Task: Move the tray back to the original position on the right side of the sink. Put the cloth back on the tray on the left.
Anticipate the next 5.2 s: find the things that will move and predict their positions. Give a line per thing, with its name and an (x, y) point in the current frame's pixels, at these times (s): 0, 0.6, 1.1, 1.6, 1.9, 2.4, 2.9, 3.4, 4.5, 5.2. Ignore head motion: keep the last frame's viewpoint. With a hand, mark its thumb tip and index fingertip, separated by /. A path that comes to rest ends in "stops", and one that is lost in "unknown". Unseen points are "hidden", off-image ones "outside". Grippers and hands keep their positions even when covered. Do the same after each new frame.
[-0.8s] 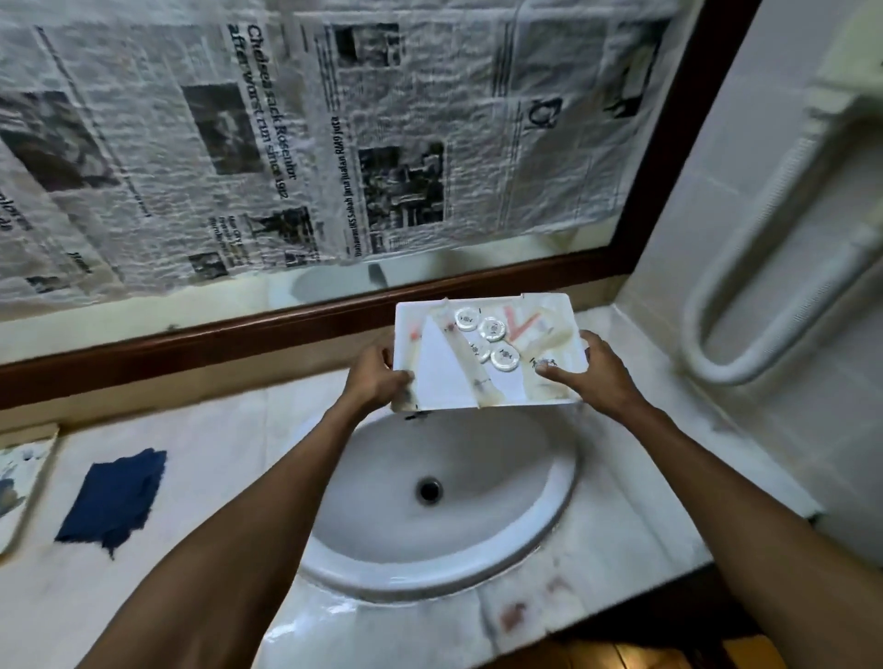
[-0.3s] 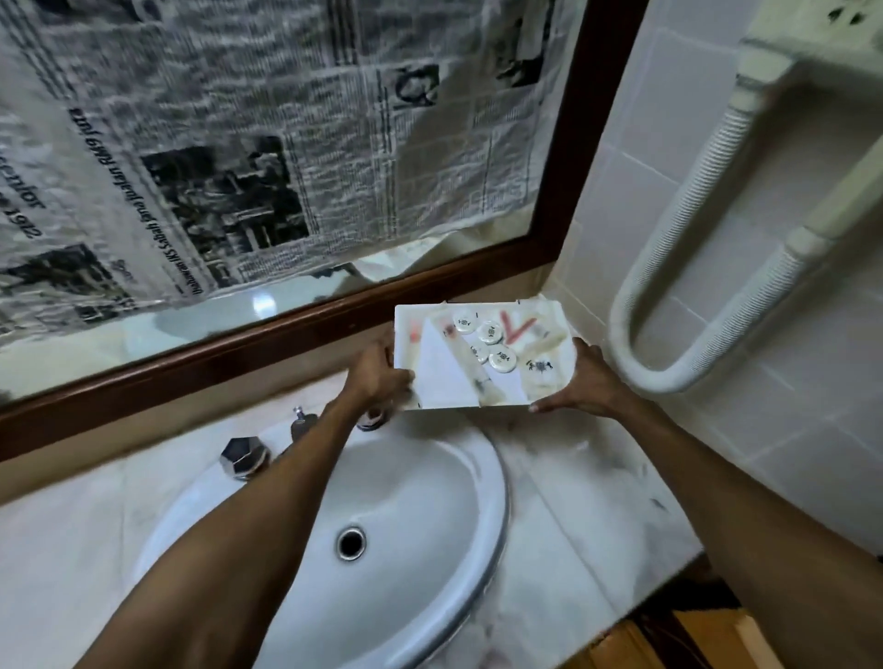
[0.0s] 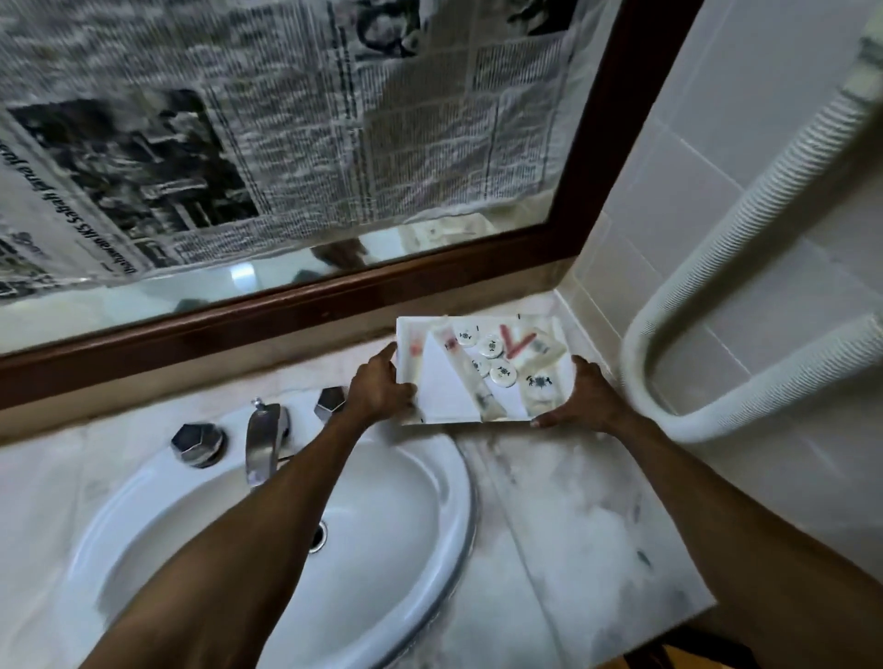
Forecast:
white toiletries tray: (484, 370) (504, 348) (506, 345) (524, 334) stops
left hand: (410, 390)/(401, 348) (453, 367)/(428, 354) (469, 354)/(434, 348) (317, 402)/(314, 383) (68, 540)/(77, 509) outside outside outside outside outside
right hand: (525, 429)/(565, 359) (553, 387)/(577, 333) (561, 374)/(578, 322) (410, 357)/(411, 343) (160, 465)/(161, 448) outside outside outside outside outside

